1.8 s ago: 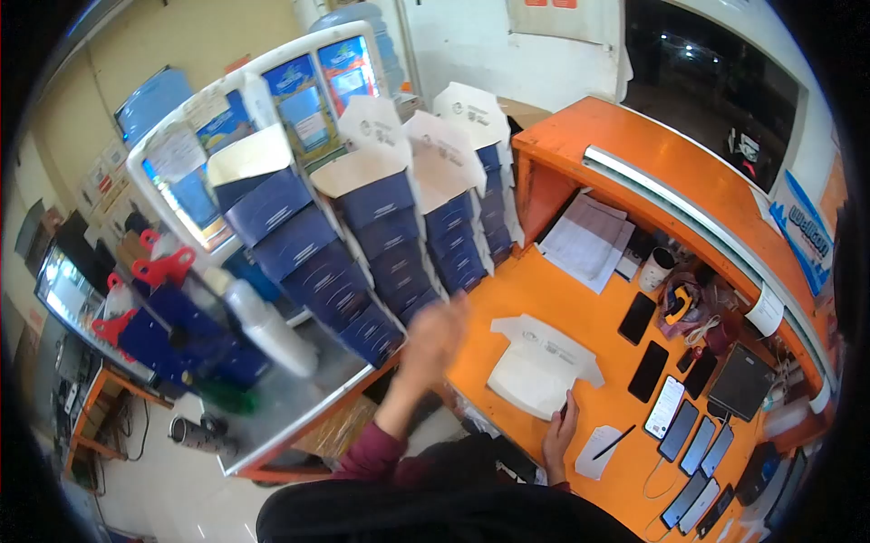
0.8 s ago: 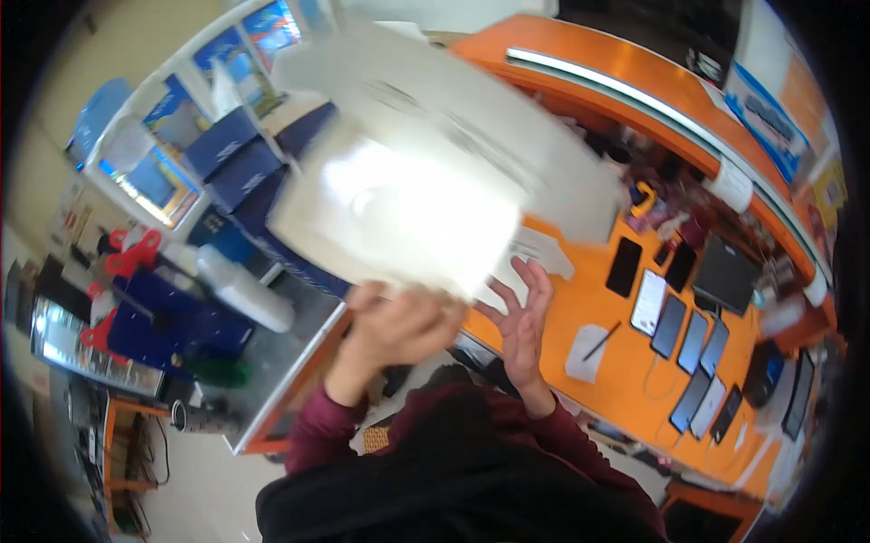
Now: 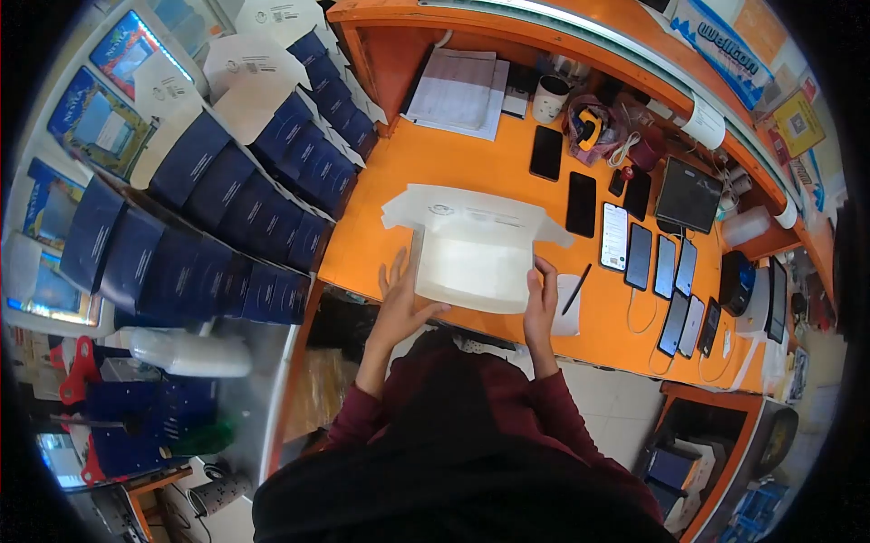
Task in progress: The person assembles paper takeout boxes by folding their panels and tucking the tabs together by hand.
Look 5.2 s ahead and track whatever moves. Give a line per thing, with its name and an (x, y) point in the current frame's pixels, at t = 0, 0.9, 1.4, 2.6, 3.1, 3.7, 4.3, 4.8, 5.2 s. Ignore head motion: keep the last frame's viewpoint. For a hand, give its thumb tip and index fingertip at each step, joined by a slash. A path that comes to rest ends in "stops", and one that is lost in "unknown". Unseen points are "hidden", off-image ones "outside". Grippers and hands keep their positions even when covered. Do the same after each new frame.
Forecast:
navy and white paper takeout box: hidden (433, 277) (429, 275) (467, 473) (456, 529) (448, 505) (460, 356) hidden hidden
navy and white paper takeout box: (474, 255) (441, 237) (442, 235) (428, 445) (410, 513) (397, 478) (434, 297) (459, 247) (445, 239)
left hand: (443, 307)/(420, 252) (417, 278)/(393, 231) (417, 282)/(397, 218) (469, 482)/(402, 485) (453, 540)/outside (433, 534)/(375, 528) (425, 364)/(390, 328) (470, 302)/(467, 260) (457, 295)/(460, 286)
right hand: (530, 273)/(533, 258) (459, 287)/(488, 252) (461, 292)/(486, 253) (484, 427)/(460, 405) (459, 487)/(434, 471) (464, 459)/(449, 425) (486, 345)/(492, 289) (476, 300)/(501, 263) (478, 300)/(487, 281)

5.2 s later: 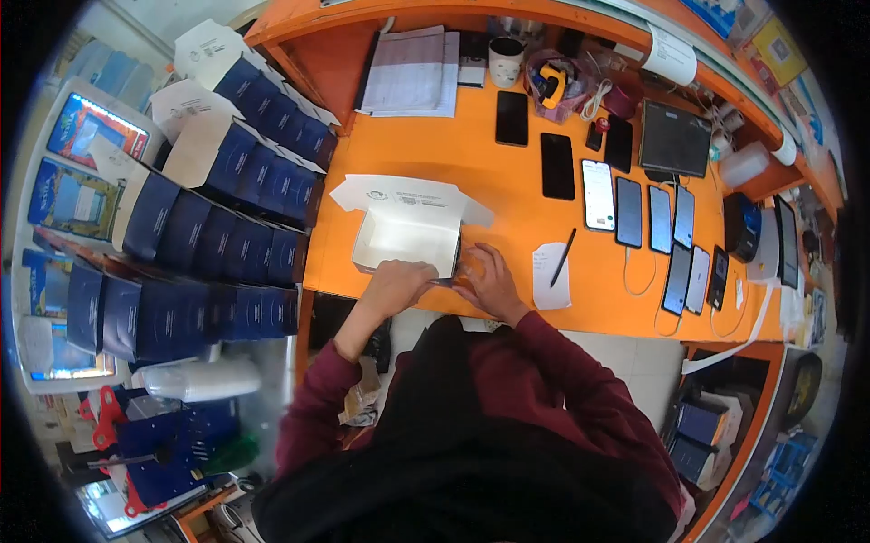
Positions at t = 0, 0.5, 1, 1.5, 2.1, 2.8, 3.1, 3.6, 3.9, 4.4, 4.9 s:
navy and white paper takeout box: (409, 231) (409, 224) (411, 223) (413, 221) (454, 218) (473, 208) (472, 207) (467, 206) (477, 210) (477, 213) (478, 199)
left hand: (430, 286)/(432, 275) (436, 286)/(436, 274) (430, 286)/(434, 273) (431, 288)/(434, 273) (409, 280)/(405, 250) (437, 270)/(440, 262) (437, 270)/(440, 262) (426, 217)/(420, 211) (435, 225)/(428, 206) (434, 224)/(430, 205) (434, 213)/(430, 194)
right hand: (456, 285)/(461, 265) (453, 287)/(454, 273) (446, 289)/(453, 280) (446, 288)/(452, 277) (499, 273)/(512, 243) (458, 274)/(443, 261) (457, 275)/(445, 260) (502, 217)/(502, 197) (523, 220)/(527, 193) (523, 232)/(529, 203) (530, 212)/(528, 189)

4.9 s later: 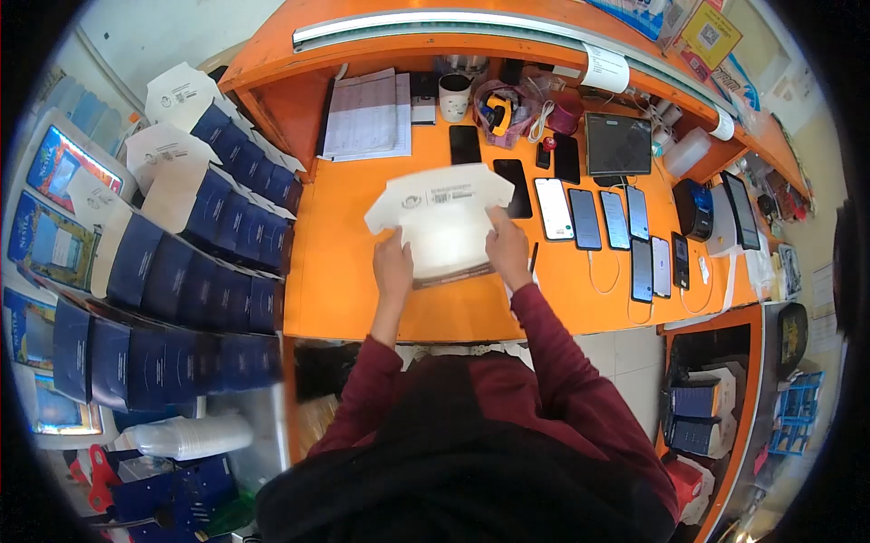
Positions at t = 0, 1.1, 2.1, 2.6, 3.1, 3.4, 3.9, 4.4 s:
navy and white paper takeout box: (444, 228) (441, 238) (432, 235) (435, 232) (434, 231) (428, 230) (421, 239) hidden
navy and white paper takeout box: (73, 346) (73, 346) (73, 346) (73, 346) (73, 346) (73, 346) hidden (412, 235)
left hand: (404, 247)/(398, 229) (392, 246)/(394, 227) (384, 254)/(384, 227) (371, 429)/(381, 366) (194, 459)/(200, 417) unknown
right hand: (494, 233)/(490, 211) (485, 242)/(486, 225) (478, 243)/(480, 225) (476, 240)/(483, 225) (473, 249)/(478, 229) (474, 249)/(476, 228) (470, 242)/(476, 221) (475, 257)/(485, 224)

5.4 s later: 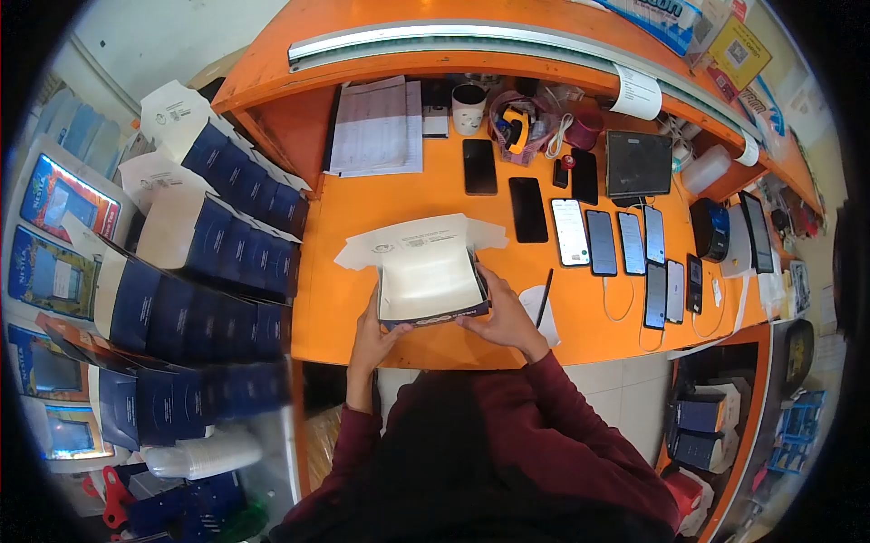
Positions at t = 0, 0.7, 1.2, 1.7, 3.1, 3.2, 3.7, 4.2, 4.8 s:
navy and white paper takeout box: (430, 274) (431, 272) (428, 261) (431, 256) (433, 251) (432, 254) (450, 269) (443, 267) (439, 266)
left hand: (417, 324)/(385, 278) (414, 320)/(379, 282) (464, 317)/(466, 307) (458, 310)/(459, 303) (459, 316)/(464, 299) (462, 313)/(464, 292) (416, 342)/(414, 316) (423, 330)/(424, 328) (415, 320)/(414, 321)
right hand: (457, 320)/(479, 263) (478, 314)/(488, 294) (480, 315)/(488, 306) (477, 313)/(479, 305) (475, 313)/(477, 305) (475, 314)/(479, 306) (493, 304)/(506, 272) (443, 332)/(431, 320) (439, 336)/(429, 321)

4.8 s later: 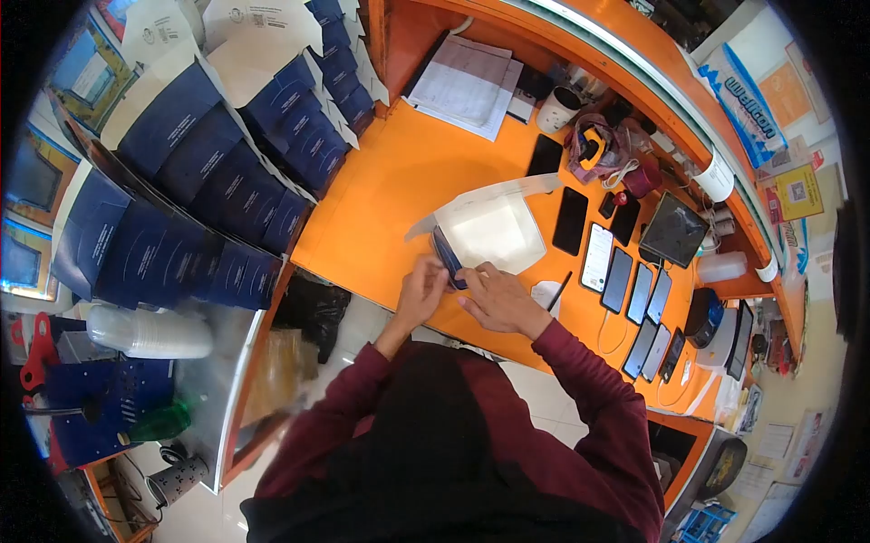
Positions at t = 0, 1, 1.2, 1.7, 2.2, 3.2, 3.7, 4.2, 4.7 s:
navy and white paper takeout box: (489, 231) (493, 233) (492, 232) (459, 239) (460, 240) (480, 246) (472, 245) stops
left hand: (448, 271)/(445, 272) (443, 252)/(437, 253) (438, 248)/(432, 249) (476, 292)/(505, 254) (473, 294)/(506, 261) (458, 287)/(457, 262) (429, 292)/(426, 280) (428, 243)/(424, 226) (427, 241)/(425, 223)
right hand: (466, 296)/(463, 277) (462, 272)/(451, 242) (461, 271)/(454, 240) (524, 256)/(522, 250) (523, 258)/(520, 257) (511, 293)/(523, 274) (506, 293)/(512, 291) (524, 252)/(530, 232) (522, 257)/(527, 235)

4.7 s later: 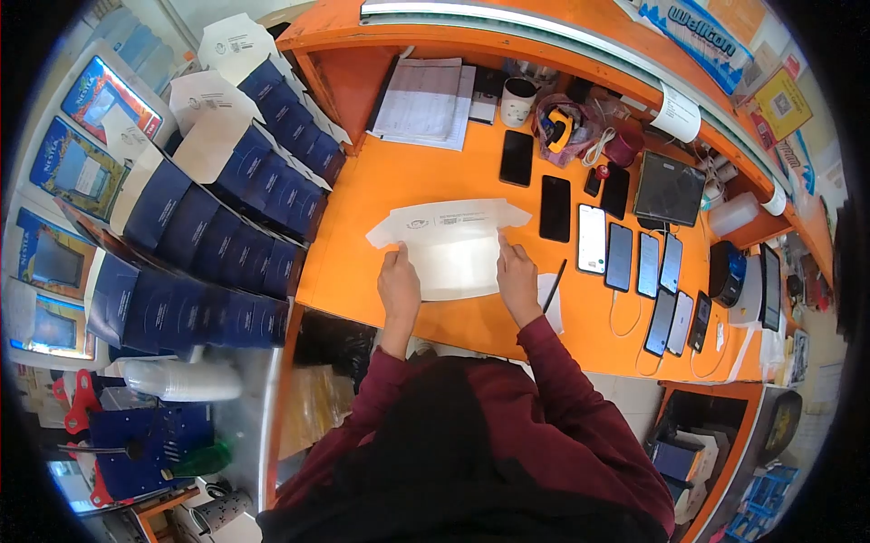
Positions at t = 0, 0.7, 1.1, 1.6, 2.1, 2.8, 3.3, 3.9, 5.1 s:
navy and white paper takeout box: (451, 254) (453, 252) (446, 247) (431, 242) (431, 242) (431, 242) (431, 242) hidden hidden
navy and white paper takeout box: (110, 299) (110, 299) (110, 299) (115, 266) (396, 188) (419, 325) (503, 270) (455, 237) (470, 225)
navy and white paper takeout box: hidden hidden hidden (146, 290) (264, 285) (412, 276) (335, 265) (334, 256) (334, 256)
left hand: (405, 261)/(401, 244) (403, 259)/(402, 241) (165, 309)/(139, 296) (115, 269)/(103, 274) (427, 301)/(421, 288) (356, 307)/(358, 290) (305, 300)/(305, 299) (424, 289)/(402, 236) (476, 289)/(489, 274)
right hand: (502, 256)/(502, 233) (503, 258)/(501, 234) (498, 258)/(504, 238) (427, 295)/(426, 276) (462, 300)/(470, 234) (472, 337)/(488, 278) (552, 274)/(547, 255) (503, 268)/(512, 253) (500, 294)/(507, 278)

